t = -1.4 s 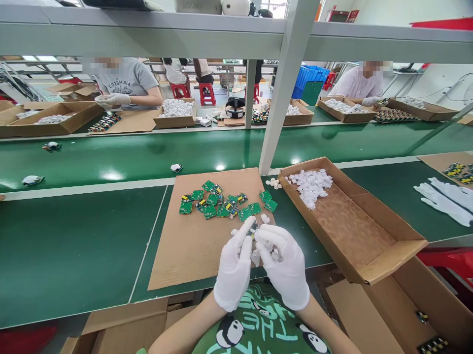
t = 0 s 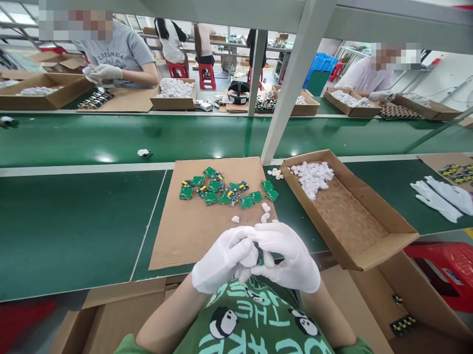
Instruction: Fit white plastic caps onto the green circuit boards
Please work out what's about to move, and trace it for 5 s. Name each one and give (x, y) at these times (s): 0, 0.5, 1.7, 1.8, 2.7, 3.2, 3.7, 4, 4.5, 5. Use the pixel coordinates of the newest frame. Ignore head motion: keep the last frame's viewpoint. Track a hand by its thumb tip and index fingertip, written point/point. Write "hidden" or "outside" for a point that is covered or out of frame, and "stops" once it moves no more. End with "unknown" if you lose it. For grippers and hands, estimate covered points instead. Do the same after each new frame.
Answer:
green circuit board: (255, 250) (250, 249) (248, 258) (245, 253) (248, 253) (239, 247) (215, 147) stops
green circuit board: (211, 198) (211, 198) (211, 198) (211, 198) (211, 198) (211, 198) (211, 198) (211, 200) (211, 204) (226, 224)
white plastic cap: (250, 256) (238, 250) (227, 246) (224, 244) (214, 239) (218, 240) (216, 171) (215, 148) stops
left hand: (255, 237)/(260, 258) (254, 244)/(268, 256) (256, 247)/(259, 254) (260, 259)/(258, 261) (251, 242)/(264, 261) (262, 261)/(264, 255) (218, 210)/(216, 199) (213, 206)/(214, 193) (213, 208)/(212, 195) (223, 217)/(227, 209)
right hand: (255, 271)/(257, 241) (260, 272)/(251, 260) (255, 270)/(246, 252) (251, 273)/(243, 246) (261, 271)/(250, 256) (253, 258)/(243, 244) (232, 153)/(232, 152) (234, 168)/(234, 163) (248, 237)/(242, 231) (254, 243)/(255, 231)

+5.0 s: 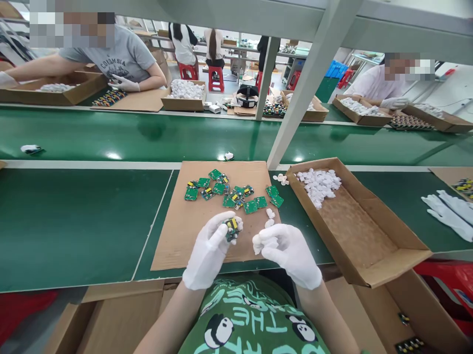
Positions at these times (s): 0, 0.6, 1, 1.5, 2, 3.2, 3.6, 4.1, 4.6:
green circuit board: (232, 229) (261, 234) (265, 245) (269, 246) (268, 248) (269, 256) (256, 257) (254, 264) (251, 272)
white plastic cap: (258, 241) (285, 231) (290, 238) (288, 243) (291, 246) (278, 249) (264, 254) (257, 258) (248, 263)
left hand: (229, 222)/(233, 214) (259, 241)/(256, 215) (256, 246)/(259, 225) (258, 255)/(264, 228) (257, 249)/(263, 222) (281, 262)/(288, 269) (280, 272)/(279, 272) (268, 291)/(275, 293) (261, 252)/(262, 288)
right hand: (260, 251)/(261, 239) (278, 246)/(270, 233) (275, 249)/(274, 230) (274, 244)/(273, 231) (269, 255)/(276, 249) (278, 281)/(270, 256) (265, 286)/(259, 250) (257, 288)/(254, 263) (262, 291)/(259, 265)

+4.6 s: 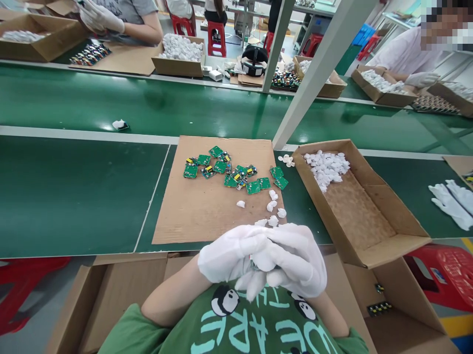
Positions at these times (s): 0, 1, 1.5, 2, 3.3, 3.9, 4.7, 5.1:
green circuit board: (259, 260) (256, 244) (266, 234) (256, 231) (234, 126) stops
green circuit board: (208, 171) (208, 171) (208, 171) (208, 171) hidden (215, 183) (272, 224) (270, 214)
white plastic cap: (264, 259) (261, 246) (270, 236) (261, 231) (233, 122) stops
white plastic cap: hidden hidden hidden hidden hidden hidden (294, 219) (280, 219)
left hand: (268, 236)/(266, 270) (279, 266)/(282, 269) (277, 237)/(283, 262) (249, 202)/(267, 235) (215, 182)/(210, 168) (222, 186)/(216, 174) (272, 221)/(277, 211) (258, 209)/(268, 195)

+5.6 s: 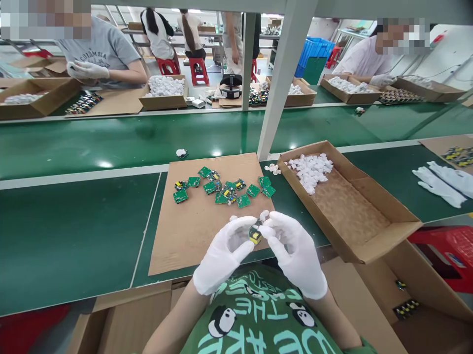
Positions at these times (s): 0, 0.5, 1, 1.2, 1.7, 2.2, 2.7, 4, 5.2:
green circuit board: (256, 235) (259, 243) (255, 245) (251, 254) (244, 262) (235, 269) (231, 271) (229, 260) hidden
white plastic cap: (266, 231) (268, 240) (263, 243) (258, 250) (245, 271) (231, 280) (219, 274) (218, 263) hidden
left hand: (254, 240)/(254, 218) (260, 259)/(260, 228) (249, 247)/(255, 219) (264, 251)/(263, 255) (272, 263)/(275, 275) (266, 264)/(272, 275) (256, 243)/(253, 269) (267, 267)/(271, 281) unknown
right hand: (268, 235)/(267, 219) (268, 239)/(267, 232) (257, 253)/(259, 245) (249, 270)/(248, 250) (252, 284)/(262, 251) (256, 287)/(249, 255) (249, 275)/(262, 252) (258, 284)/(256, 251) unknown

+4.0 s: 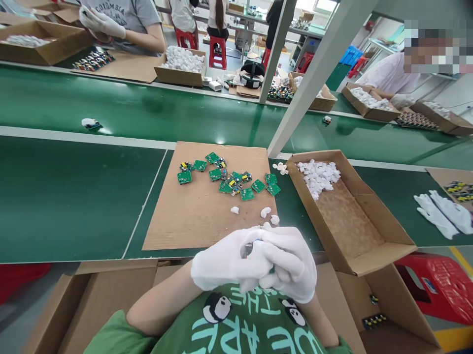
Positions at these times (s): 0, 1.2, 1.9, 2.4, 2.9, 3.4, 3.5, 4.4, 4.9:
green circuit board: (251, 251) hidden (255, 257) (247, 250) (216, 228) (235, 131) (229, 134) stops
green circuit board: (184, 177) (184, 177) (184, 177) (184, 177) (184, 177) (184, 177) (182, 176) (223, 201) (238, 214)
white plastic cap: (260, 254) hidden (252, 250) (238, 247) (233, 182) (229, 142) (228, 132) stops
white plastic cap: hidden hidden hidden hidden hidden (253, 233) (253, 233) (253, 233) (275, 241)

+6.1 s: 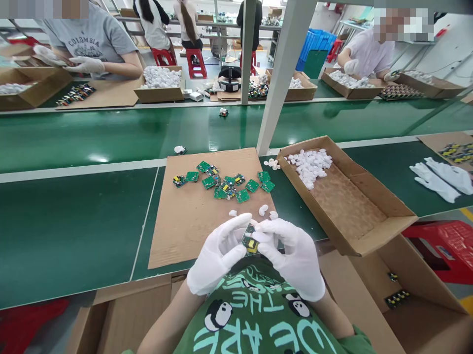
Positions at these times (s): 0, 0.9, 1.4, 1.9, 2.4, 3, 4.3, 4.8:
green circuit board: (251, 241) (250, 234) (246, 243) (243, 244) (241, 246) (236, 248) (231, 250) (231, 247)
white plastic cap: (262, 237) (259, 235) (249, 245) (250, 249) stops
left hand: (247, 245)/(249, 216) (253, 249)/(248, 220) (255, 236)/(267, 230) (269, 256)/(266, 257) (255, 255)/(265, 252) (256, 264)/(262, 259) (257, 269)/(259, 259) (256, 260)/(263, 252)
right hand: (261, 242)/(260, 227) (253, 248)/(262, 237) (252, 256)/(249, 244) (254, 261)/(255, 240) (255, 271)/(249, 243) (250, 263)/(243, 240) (250, 257)/(242, 244) (255, 271)/(246, 248)

